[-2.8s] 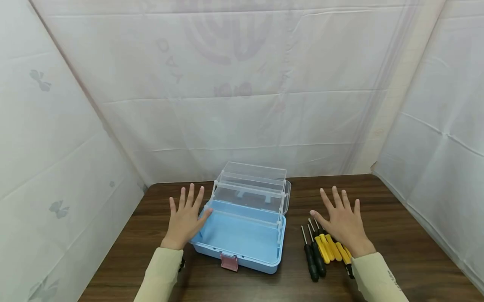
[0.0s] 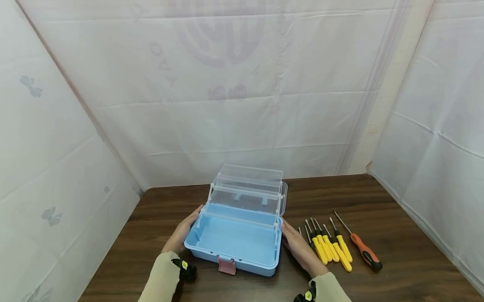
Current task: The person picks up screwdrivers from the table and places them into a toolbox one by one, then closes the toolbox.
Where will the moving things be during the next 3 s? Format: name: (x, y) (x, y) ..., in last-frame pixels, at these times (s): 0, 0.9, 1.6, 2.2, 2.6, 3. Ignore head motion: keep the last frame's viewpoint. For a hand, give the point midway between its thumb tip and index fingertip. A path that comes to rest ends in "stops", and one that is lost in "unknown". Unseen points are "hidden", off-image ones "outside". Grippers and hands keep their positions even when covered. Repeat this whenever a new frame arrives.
blue toolbox with clear lid: (240, 226) (241, 226) (243, 227) (247, 226) (250, 225) (252, 225)
left hand: (194, 211) (196, 213) (197, 217) (199, 220) (202, 222) (204, 224)
right hand: (275, 221) (274, 224) (277, 222) (282, 220) (286, 218) (288, 217)

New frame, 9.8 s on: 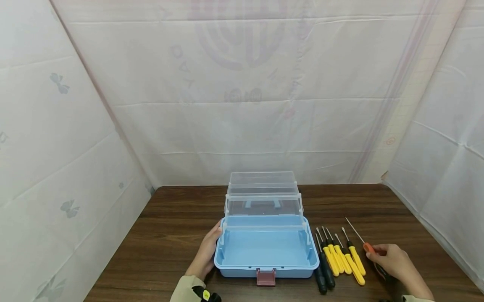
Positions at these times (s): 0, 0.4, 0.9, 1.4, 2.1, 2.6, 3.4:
orange and black screwdriver: hidden (368, 247) (366, 242) (361, 237) (352, 230) (343, 227) (327, 224)

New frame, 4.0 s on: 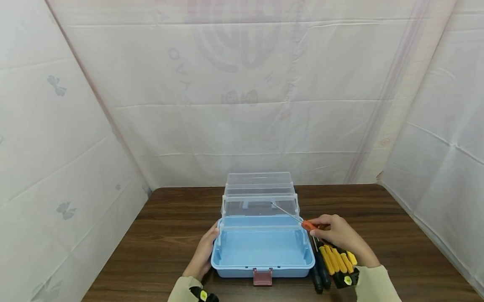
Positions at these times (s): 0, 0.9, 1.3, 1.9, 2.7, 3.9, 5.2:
orange and black screwdriver: hidden (288, 233) (282, 237) (276, 242) (273, 247) (274, 250) (273, 252)

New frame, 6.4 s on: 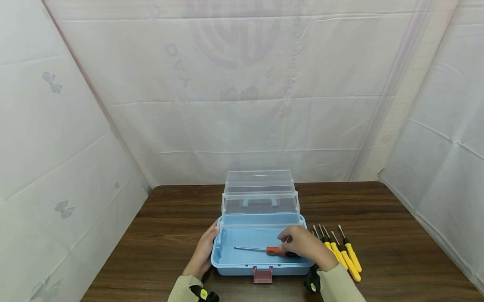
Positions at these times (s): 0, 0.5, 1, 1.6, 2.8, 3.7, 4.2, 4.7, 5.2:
right hand: (273, 246) (280, 238) (290, 233) (303, 231) (328, 233) (338, 239) (341, 243) (343, 249) (344, 250)

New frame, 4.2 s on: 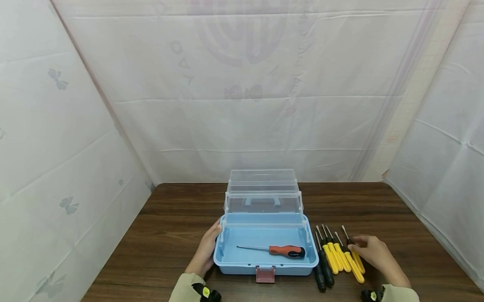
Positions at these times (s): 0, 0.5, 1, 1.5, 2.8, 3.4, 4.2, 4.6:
yellow screwdriver with black collar: (353, 249) (353, 248) (353, 248) (354, 248) (355, 244) (349, 236) (341, 228) (338, 225)
right hand: (344, 244) (347, 250) (347, 251) (348, 252) (349, 246) (344, 238) (337, 230) (333, 227)

